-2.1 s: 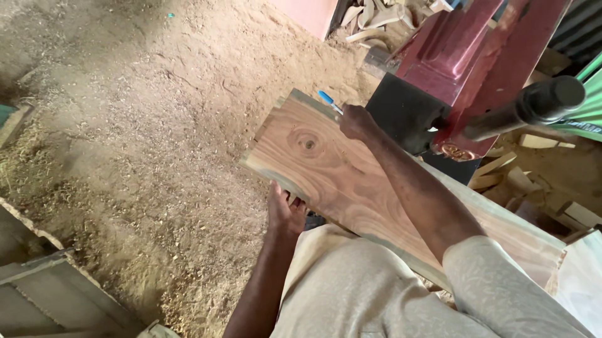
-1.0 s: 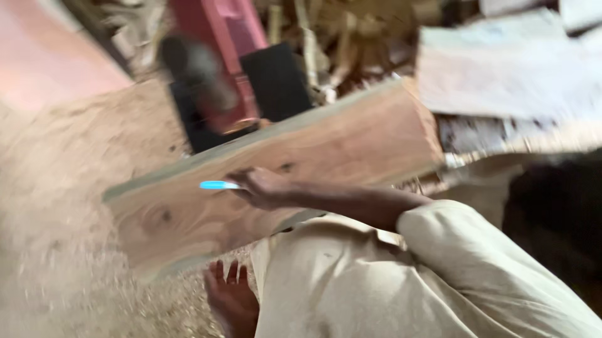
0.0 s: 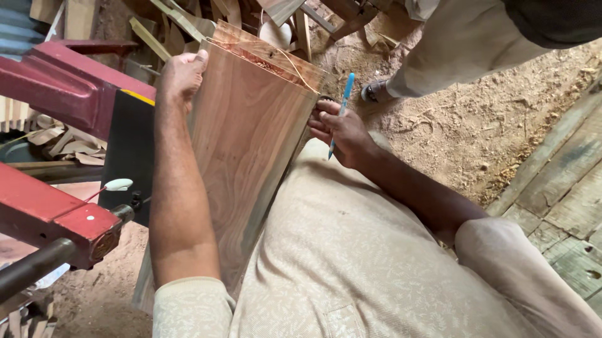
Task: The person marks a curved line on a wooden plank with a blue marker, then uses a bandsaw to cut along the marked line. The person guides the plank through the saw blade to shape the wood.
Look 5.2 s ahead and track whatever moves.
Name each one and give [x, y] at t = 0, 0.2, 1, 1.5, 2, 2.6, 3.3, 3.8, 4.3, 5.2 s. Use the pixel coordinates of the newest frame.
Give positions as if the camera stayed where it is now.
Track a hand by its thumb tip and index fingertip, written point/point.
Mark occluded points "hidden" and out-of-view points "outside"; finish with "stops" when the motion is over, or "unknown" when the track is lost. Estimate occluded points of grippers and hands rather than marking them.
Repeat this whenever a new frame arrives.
stack of wooden planks: [235, 174] [236, 174] [228, 176] [238, 175] [222, 178] [208, 168] [206, 161] [209, 159] [219, 165] [234, 170]
blue marker pen: [341, 113] [342, 114] [353, 113] [378, 46] [311, 36] [257, 50] [282, 40] [310, 54] [320, 69] [336, 103]
left hand: [206, 48]/[212, 65] [207, 50]/[211, 61] [205, 73]/[203, 81] [207, 80]/[190, 78] [219, 83]/[199, 82] [225, 81]/[205, 80] [224, 78]/[203, 79] [223, 79]/[202, 79] [221, 79]/[203, 80] [215, 72]/[196, 73]
right hand: [323, 111]/[313, 103] [323, 113]/[314, 107] [334, 116]/[326, 114] [365, 64]/[360, 66] [298, 41]/[294, 35] [250, 60]/[238, 51] [273, 53]/[264, 47] [298, 62]/[290, 55] [312, 73]/[299, 63] [324, 107]/[317, 96]

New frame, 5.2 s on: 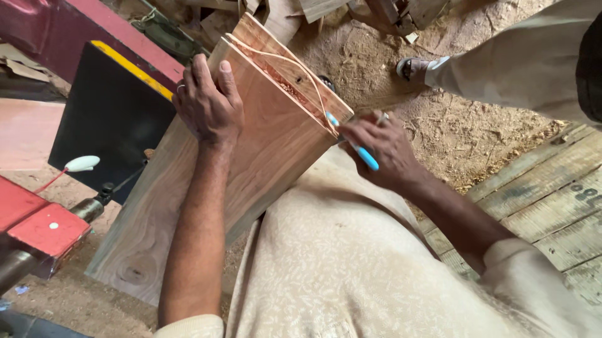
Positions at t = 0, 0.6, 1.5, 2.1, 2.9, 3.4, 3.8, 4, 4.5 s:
stack of wooden planks: [226, 178] [225, 173] [200, 172] [218, 170] [206, 182] [196, 211] [207, 231] [222, 246] [275, 288]
blue marker pen: [354, 143] [374, 140] [268, 22] [385, 54] [315, 19] [360, 120] [375, 148] [415, 165] [483, 211]
left hand: [226, 62]/[201, 53] [225, 61]/[199, 52] [236, 62]/[210, 53] [228, 108]/[190, 94] [105, 249]/[120, 250] [56, 235]/[79, 237] [45, 277]/[63, 273] [45, 313]/[58, 304] outside
right hand: [340, 143]/[336, 129] [358, 144]/[355, 134] [261, 43]/[274, 39] [378, 61]/[382, 68] [322, 31]/[325, 20] [350, 130]/[353, 128] [361, 153]/[352, 158] [399, 164]/[386, 170] [464, 203]/[454, 191]

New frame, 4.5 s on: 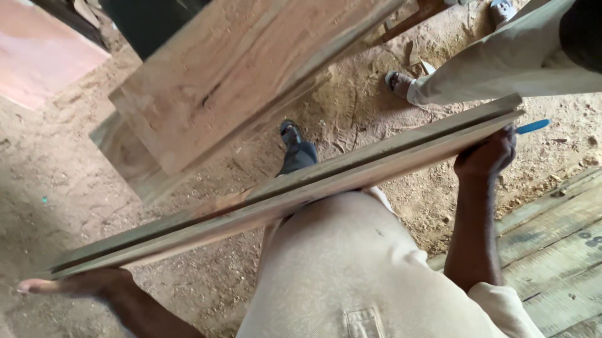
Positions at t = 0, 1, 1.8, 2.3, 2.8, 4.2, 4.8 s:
stack of wooden planks: [287, 192] [294, 206] [281, 204] [257, 160] [251, 118] [241, 60] [241, 54]
blue marker pen: [529, 128] [538, 99] [511, 85] [448, 38] [442, 11] [411, 16] [412, 14]
right hand: [508, 122]/[497, 111] [512, 93]/[486, 92] [488, 80]/[477, 70] [433, 49]/[435, 54] [427, 30]/[442, 24] [397, 36]/outside [396, 28]/outside

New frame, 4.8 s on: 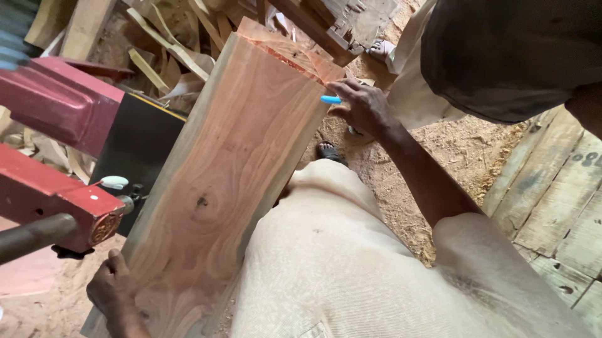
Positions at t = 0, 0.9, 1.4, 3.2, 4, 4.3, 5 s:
stack of wooden planks: [212, 192] [212, 198] [210, 195] [217, 195] [231, 160] [232, 158] [228, 171]
blue marker pen: [334, 100] [334, 103] [332, 100] [294, 56] [343, 103] [337, 122] [344, 113]
left hand: [115, 249]/[120, 263] [124, 253]/[130, 269] [127, 254]/[129, 264] [141, 325]/[133, 336] [216, 61]/[216, 75] [215, 63]/[214, 77] [226, 60]/[220, 76]
right hand: [328, 114]/[329, 84] [326, 110]/[332, 82] [325, 107]/[329, 80] [290, 61]/[289, 50] [327, 115]/[322, 116] [320, 129]/[318, 126] [324, 123]/[322, 121]

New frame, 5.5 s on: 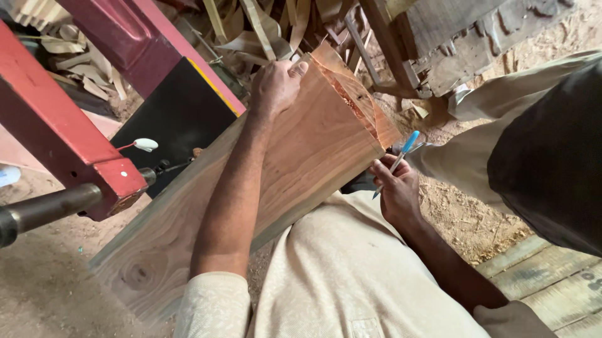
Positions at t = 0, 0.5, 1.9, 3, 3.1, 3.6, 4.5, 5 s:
stack of wooden planks: [249, 183] [236, 190] [248, 187] [261, 174] [262, 172] [261, 174] [268, 171] [266, 172]
blue marker pen: [397, 162] [369, 73] [407, 47] [351, 13] [336, 27] [404, 28] [389, 177] [390, 179]
left hand: [307, 61]/[297, 65] [126, 268]/[107, 284] [255, 149]/[237, 133] [289, 81]/[273, 83] [289, 81]/[273, 83] [289, 81]/[276, 85] [288, 65]/[276, 78] [289, 63]/[276, 78]
right hand: [377, 165]/[377, 159] [365, 84]/[377, 83] [391, 62]/[387, 62] [351, 26]/[349, 10] [346, 25]/[343, 12] [389, 35]/[387, 43] [376, 169]/[364, 162] [378, 169]/[365, 160]

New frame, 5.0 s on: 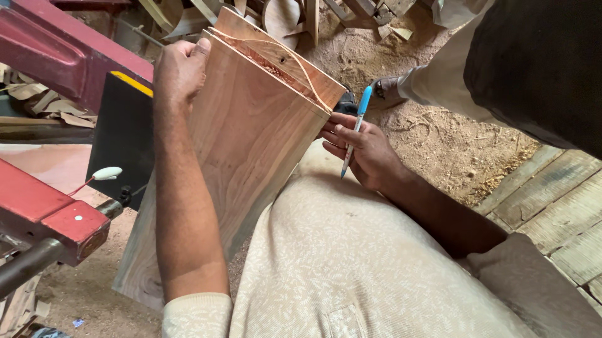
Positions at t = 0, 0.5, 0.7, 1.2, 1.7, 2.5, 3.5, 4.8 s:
stack of wooden planks: [226, 164] [226, 166] [225, 165] [225, 165] [223, 173] [209, 173] [205, 163] [215, 171]
blue marker pen: [357, 131] [350, 132] [351, 133] [351, 133] [385, 81] [303, 11] [307, 34] [337, 54]
left hand: [207, 39]/[203, 61] [204, 39]/[200, 61] [203, 39]/[200, 60] [204, 38]/[198, 68] [205, 39]/[202, 54] [211, 52]/[212, 67] [217, 57]/[216, 69] [208, 51]/[211, 66]
right hand: [339, 124]/[327, 117] [334, 129]/[324, 116] [334, 130]/[324, 117] [333, 130]/[323, 116] [374, 89]/[370, 87] [280, 19]/[275, 13] [285, 43]/[279, 40] [319, 60]/[316, 57]

